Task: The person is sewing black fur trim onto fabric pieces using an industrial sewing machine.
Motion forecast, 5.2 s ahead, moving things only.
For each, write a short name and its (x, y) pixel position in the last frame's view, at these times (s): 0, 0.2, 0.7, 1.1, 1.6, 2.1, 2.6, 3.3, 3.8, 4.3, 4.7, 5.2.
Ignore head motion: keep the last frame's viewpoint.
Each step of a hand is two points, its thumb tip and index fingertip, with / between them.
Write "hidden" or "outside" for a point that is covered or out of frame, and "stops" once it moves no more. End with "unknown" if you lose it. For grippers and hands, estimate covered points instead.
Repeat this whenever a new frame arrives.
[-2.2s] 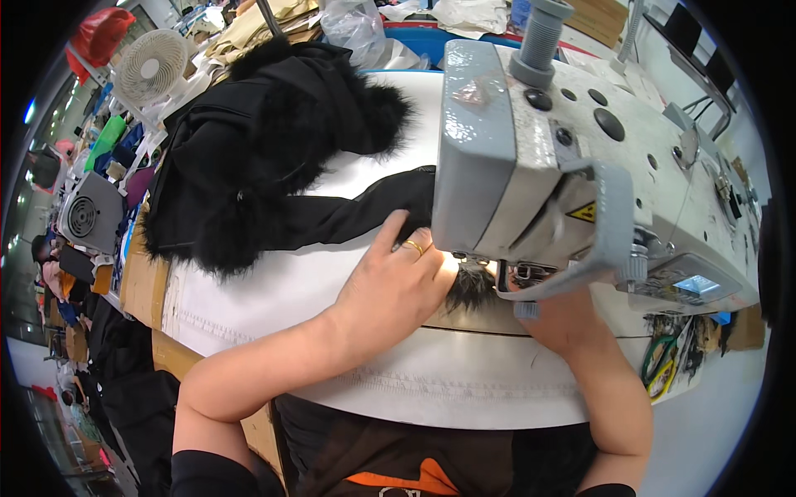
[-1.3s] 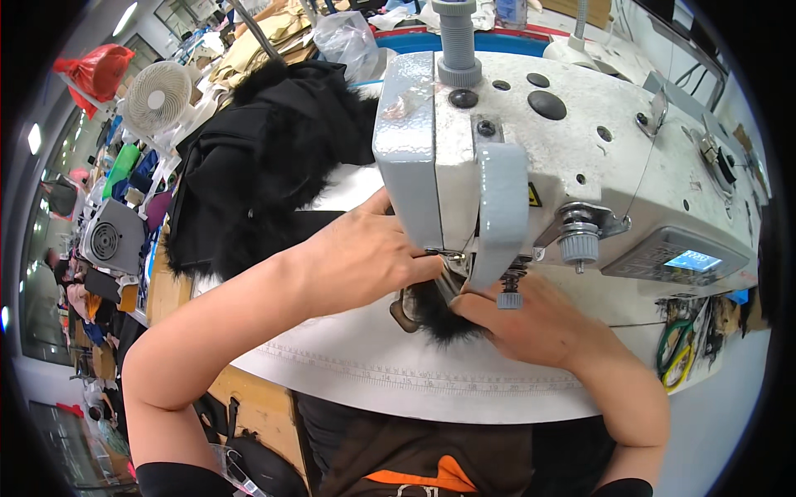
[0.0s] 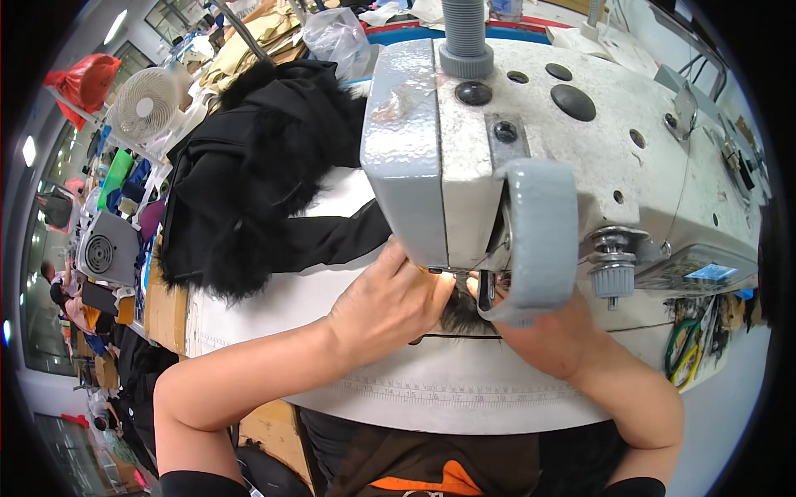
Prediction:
black fur-trimmed garment: (348, 237) (344, 238) (346, 239) (349, 236) (373, 225) (376, 224) (370, 226) (323, 237) (337, 236) (351, 239) (354, 234) (356, 232)
left hand: (421, 296)/(416, 287) (416, 296)/(416, 280) (411, 298)/(408, 284) (421, 302)/(418, 292) (432, 300)/(427, 294) (440, 297)/(437, 286) (436, 299)/(433, 286) (408, 283)/(427, 272) (413, 272)/(416, 260) (412, 321)/(427, 293) (414, 298)/(416, 280) (420, 303)/(416, 295)
right hand: (484, 304)/(481, 277) (485, 313)/(473, 291) (483, 313)/(474, 289) (512, 300)/(503, 280) (527, 299)/(517, 276) (528, 291)/(522, 274) (525, 295)/(518, 274) (494, 343)/(466, 321) (487, 303)/(487, 277) (494, 313)/(491, 293) (510, 303)/(502, 286) (519, 306)/(499, 291)

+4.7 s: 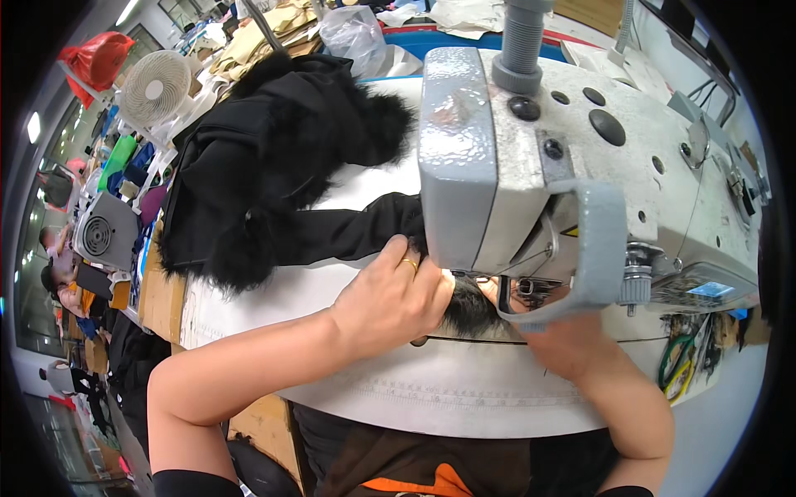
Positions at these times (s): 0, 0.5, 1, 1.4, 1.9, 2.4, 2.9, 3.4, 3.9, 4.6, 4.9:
black fur-trimmed garment: (363, 231) (365, 230) (362, 232) (363, 231) (376, 230) (381, 228) (377, 227) (368, 225) (359, 219) (371, 223) (370, 223)
left hand: (420, 299)/(423, 281) (425, 305)/(422, 296) (422, 301)/(421, 293) (425, 298)/(423, 292) (433, 297)/(435, 280) (429, 294)/(440, 265) (426, 293)/(435, 269) (434, 315)/(442, 291) (424, 292)/(445, 280) (413, 295)/(425, 280) (426, 296)/(436, 274)
right hand: (513, 309)/(506, 292) (522, 313)/(502, 297) (513, 321)/(500, 306) (525, 310)/(516, 303) (522, 305)/(512, 294) (541, 307)/(507, 289) (537, 308)/(512, 294) (524, 327)/(501, 300) (502, 346)/(476, 325) (513, 309)/(506, 293) (501, 304)/(499, 293)

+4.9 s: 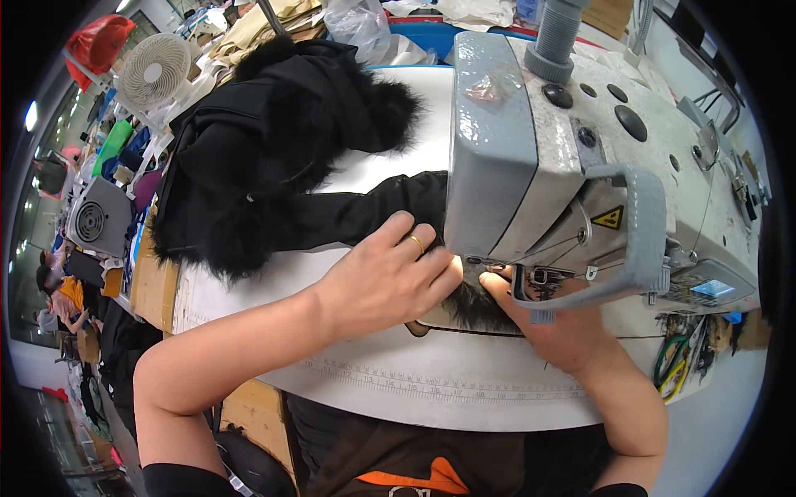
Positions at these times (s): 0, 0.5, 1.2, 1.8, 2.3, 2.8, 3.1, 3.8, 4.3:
left hand: (427, 287)/(438, 264) (420, 298)/(436, 271) (430, 290)/(435, 276) (429, 280)/(440, 259) (427, 283)/(433, 264) (427, 279)/(437, 258) (435, 280)/(446, 264) (419, 303)/(436, 288) (425, 268)/(425, 255)
right hand: (502, 297)/(501, 286) (503, 307)/(497, 292) (520, 295)/(513, 283) (522, 289)/(521, 279) (535, 300)/(532, 298) (525, 288)/(526, 276) (533, 303)/(516, 277) (513, 331)/(483, 314) (515, 295)/(507, 282)

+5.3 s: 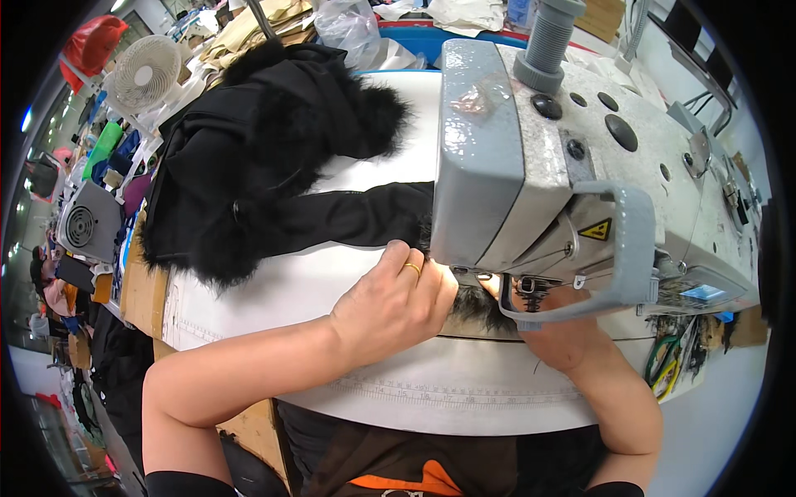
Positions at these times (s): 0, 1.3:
right hand: (520, 306)/(526, 312) (533, 294)/(513, 284)

